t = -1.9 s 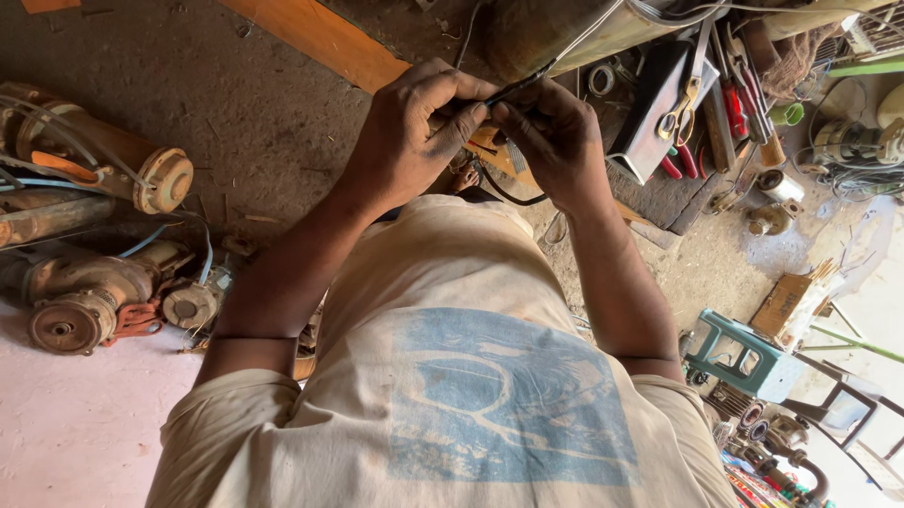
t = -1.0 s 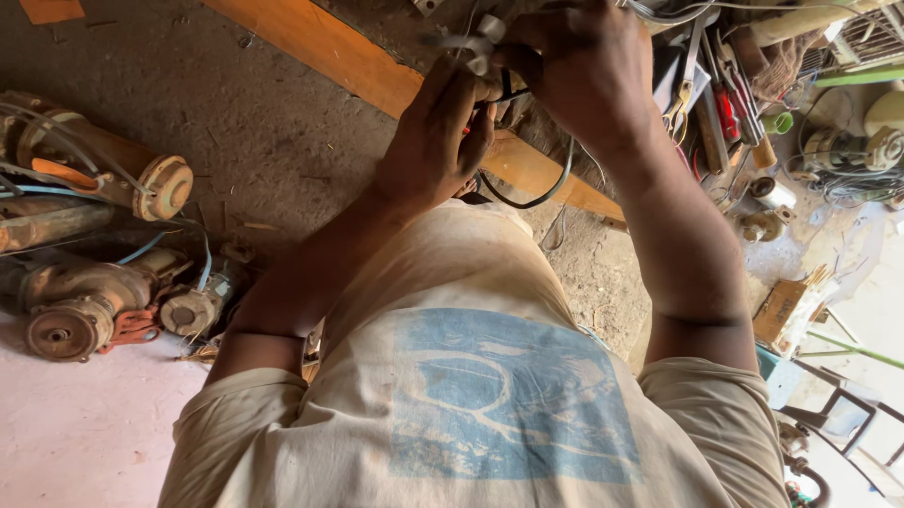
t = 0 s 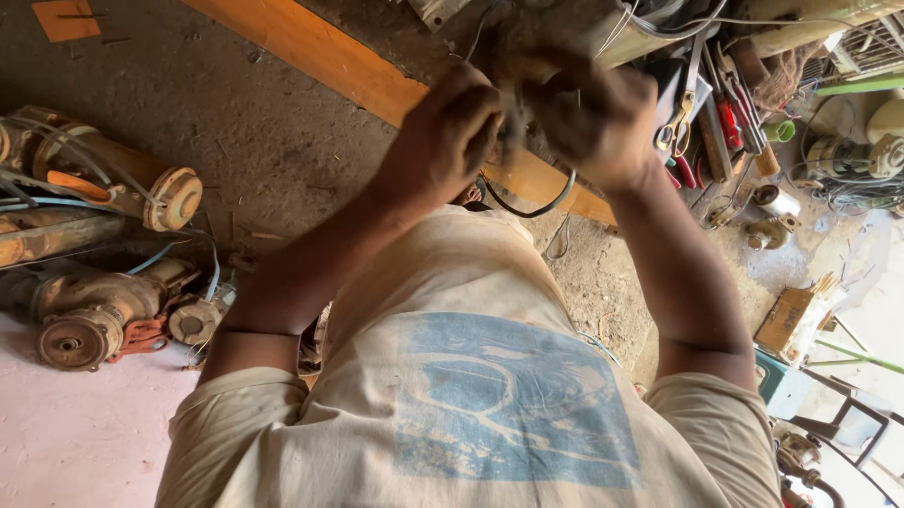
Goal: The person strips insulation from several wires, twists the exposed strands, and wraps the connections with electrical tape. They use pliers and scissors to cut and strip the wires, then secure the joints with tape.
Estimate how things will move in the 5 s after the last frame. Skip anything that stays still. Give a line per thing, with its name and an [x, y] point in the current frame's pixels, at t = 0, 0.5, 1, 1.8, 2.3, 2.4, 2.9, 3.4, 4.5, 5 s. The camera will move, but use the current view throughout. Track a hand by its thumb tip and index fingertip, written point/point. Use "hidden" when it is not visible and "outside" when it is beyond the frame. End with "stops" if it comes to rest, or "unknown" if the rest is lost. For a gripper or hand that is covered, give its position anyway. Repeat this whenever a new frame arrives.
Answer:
black cable spliced to white wire: [511, 110] [529, 100] [539, 120] [588, 173] [620, 171] [622, 153] [617, 124] [612, 125] [622, 123] [603, 126]
tape strip with white backing: [514, 124] [526, 114] [517, 89] [577, 145] [619, 212] [619, 197] [588, 92] [626, 140] [598, 86] [631, 171]
left hand: [499, 115]/[500, 100] [516, 118]/[510, 100] [527, 139]/[520, 123] [573, 183]/[566, 171] [606, 184]/[604, 170] [610, 168]/[610, 150] [610, 137]/[609, 118] [602, 141]/[602, 128] [610, 135]/[609, 118] [598, 138]/[594, 131]
right hand: [534, 86]/[526, 83] [550, 99]/[545, 79] [537, 82]/[543, 79] [596, 142]/[597, 137] [629, 174]/[633, 165] [626, 158]/[634, 168] [610, 95]/[615, 89] [624, 116]/[626, 112] [609, 90]/[610, 83] [606, 144]/[622, 147]

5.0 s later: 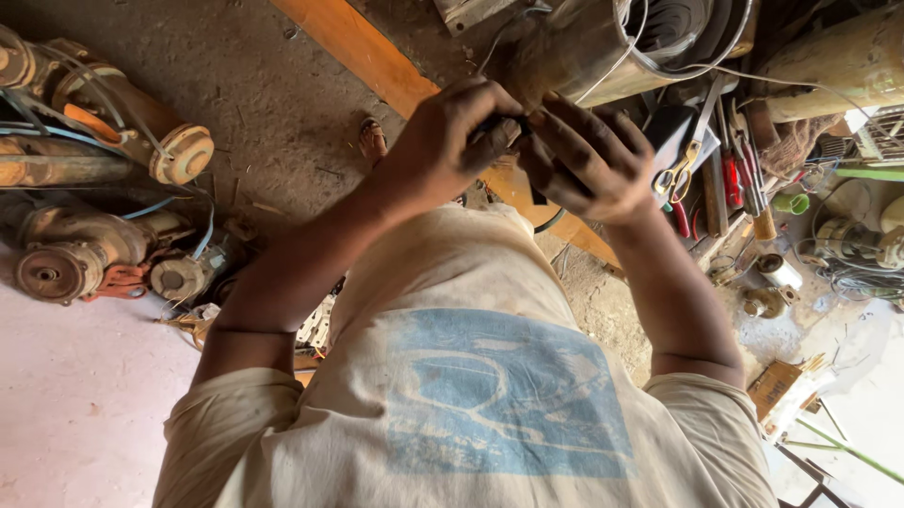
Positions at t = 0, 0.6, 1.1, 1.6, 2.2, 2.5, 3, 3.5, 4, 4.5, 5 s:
black cable spliced to white wire: [523, 120] [537, 118] [544, 122] [540, 123] [554, 123] [544, 127] [561, 121] [545, 117] [564, 122] stops
tape strip with white backing: [535, 181] [545, 135] [531, 76] [535, 155] [531, 63] [536, 154] [536, 89] [543, 146] [546, 85] [567, 159] [569, 89]
left hand: [513, 134]/[512, 124] [528, 140]/[524, 104] [527, 134]/[525, 112] [526, 136]/[532, 133] [543, 140]/[547, 106] [528, 138]/[523, 119] [534, 138]/[545, 107] [538, 130]/[534, 124] [548, 133]/[548, 110] [546, 139]/[546, 125] [559, 139]/[553, 121]
right hand: [512, 138]/[522, 142] [562, 118]/[556, 90] [548, 63]/[544, 71] [545, 141]/[549, 136] [536, 69]/[552, 59] [544, 135]/[552, 130] [560, 59]/[554, 60] [543, 135]/[553, 144] [565, 66]/[565, 63] [575, 108]/[580, 120] [598, 101]/[588, 82]

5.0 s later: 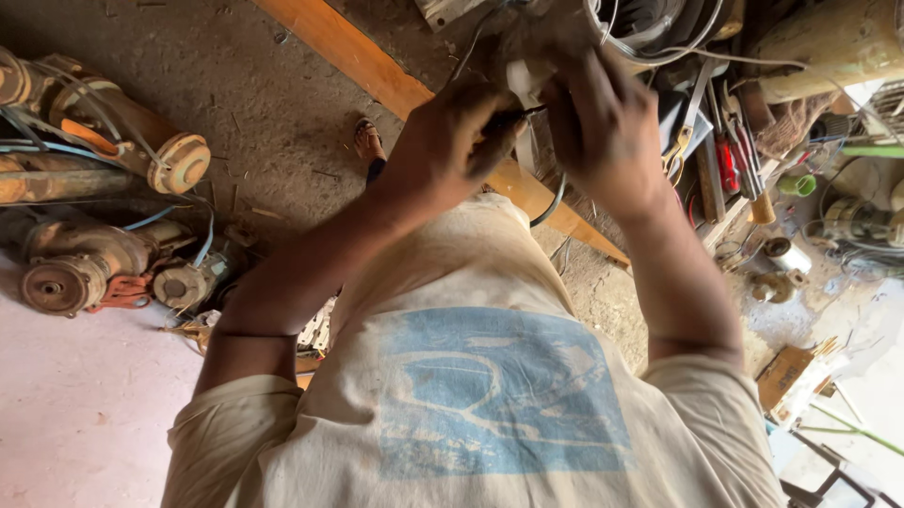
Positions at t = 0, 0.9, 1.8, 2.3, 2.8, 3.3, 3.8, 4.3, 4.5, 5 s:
black cable spliced to white wire: [523, 113] [538, 107] [539, 109] [525, 113] [539, 121] [522, 119] [537, 119] [538, 122] [537, 119] [545, 110]
tape strip with white backing: [520, 82] [538, 79] [523, 63] [529, 178] [513, 65] [524, 176] [513, 81] [534, 163] [533, 148] [521, 68]
left hand: [522, 134]/[515, 115] [526, 128]/[520, 104] [532, 128]/[527, 101] [519, 121]/[514, 113] [528, 139]/[525, 109] [515, 130]/[511, 119] [532, 132]/[528, 109] [531, 134]/[522, 127] [527, 133]/[522, 120] [539, 124]/[537, 99]
right hand: [552, 92]/[538, 73] [578, 85]/[565, 60] [537, 58]/[540, 53] [529, 125]/[529, 131] [535, 55]/[527, 69] [525, 136]/[532, 145] [535, 65]/[534, 72] [558, 123]/[550, 103] [526, 145]/[539, 138] [549, 57]/[545, 59]

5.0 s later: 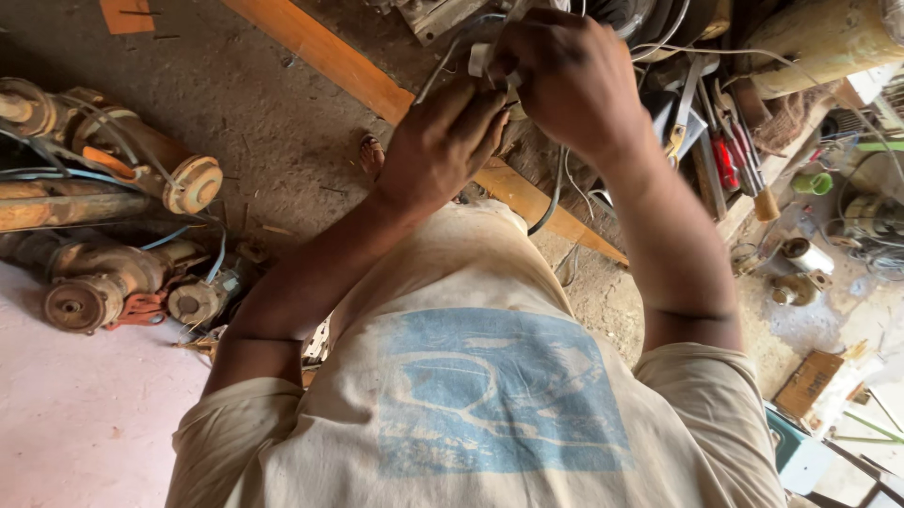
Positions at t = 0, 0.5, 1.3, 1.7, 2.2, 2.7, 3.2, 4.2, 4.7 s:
black cable spliced to white wire: [510, 104] [500, 107] [489, 86] [488, 79] [507, 86] [510, 89] [519, 84] [518, 80] [523, 89]
tape strip with white backing: [482, 61] [506, 137] [500, 123] [515, 147] [499, 36] [514, 112] [507, 31] [527, 47] [516, 46]
left hand: [505, 120]/[500, 93] [494, 112]/[488, 94] [492, 99]/[479, 91] [486, 90]/[481, 83] [495, 96]/[502, 47] [502, 101]/[504, 96] [509, 101]/[509, 68] [522, 97]/[513, 90] [522, 101]/[517, 72]
right hand: [509, 47]/[506, 50] [516, 88]/[509, 83] [493, 124]/[496, 124] [520, 151]/[543, 109] [515, 33]/[516, 32] [533, 94]/[530, 78] [519, 42]/[511, 30] [568, 70]/[546, 48] [550, 46]/[528, 46]

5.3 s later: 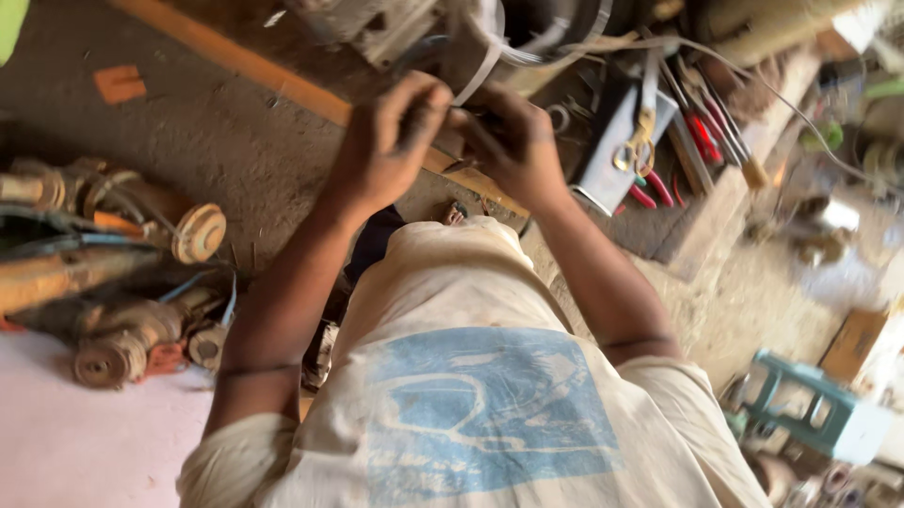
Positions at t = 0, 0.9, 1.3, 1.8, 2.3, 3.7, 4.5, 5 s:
black cable spliced to white wire: [449, 107] [393, 130] [419, 111] [424, 94] [399, 101] [385, 127] [397, 105] [403, 110]
black electrical tape roll: [558, 117] [558, 117] [549, 101] [363, 69] [245, 109] [170, 59] [175, 34] [258, 135]
left hand: [442, 95]/[444, 108] [374, 141]/[363, 126] [395, 131]/[386, 121] [420, 135]/[419, 113] [394, 141]/[380, 128] [393, 137]/[383, 120] [390, 111]/[379, 112] [388, 110]/[383, 106]
right hand: [457, 118]/[455, 95] [524, 138]/[523, 106] [560, 127]/[561, 109] [469, 158]/[468, 161] [424, 181]/[437, 176] [409, 151]/[427, 82] [419, 138]/[407, 97] [420, 135]/[441, 118]

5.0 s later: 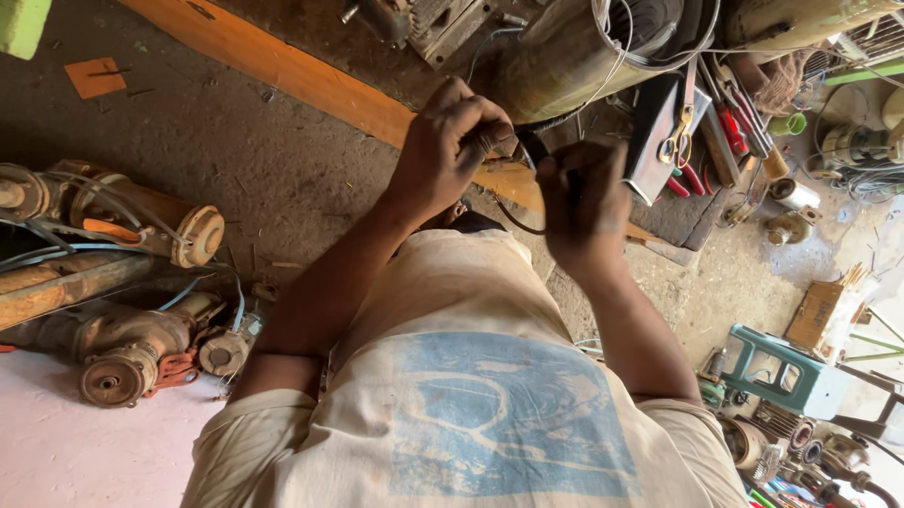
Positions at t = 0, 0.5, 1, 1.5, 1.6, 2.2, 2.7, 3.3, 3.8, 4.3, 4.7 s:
black cable spliced to white wire: [520, 130] [535, 130] [543, 117] [546, 111] [559, 109] [561, 112] [557, 103] [564, 103] [558, 103] [564, 95] [570, 102]
black electrical tape roll: [568, 183] [513, 103] [530, 87] [525, 87] [538, 92] [562, 71] [585, 120] [609, 141] [554, 79] [565, 55] [597, 117]
left hand: [506, 130]/[498, 125] [524, 127]/[507, 130] [527, 128]/[504, 127] [526, 109]/[501, 118] [540, 113]/[515, 121] [565, 100]/[532, 108] [545, 127]/[535, 113] [558, 109]/[536, 102] [552, 96]/[522, 113] [574, 87]/[551, 100] [566, 103]/[549, 97]
right hand: [548, 155]/[579, 141] [535, 150]/[552, 141] [582, 133]/[599, 114] [581, 136]/[596, 130] [546, 150]/[557, 133] [608, 117]/[628, 107] [635, 115]/[647, 103] [586, 113]/[617, 98] [556, 123]/[578, 96] [628, 86]/[643, 74] [625, 91]/[643, 72]

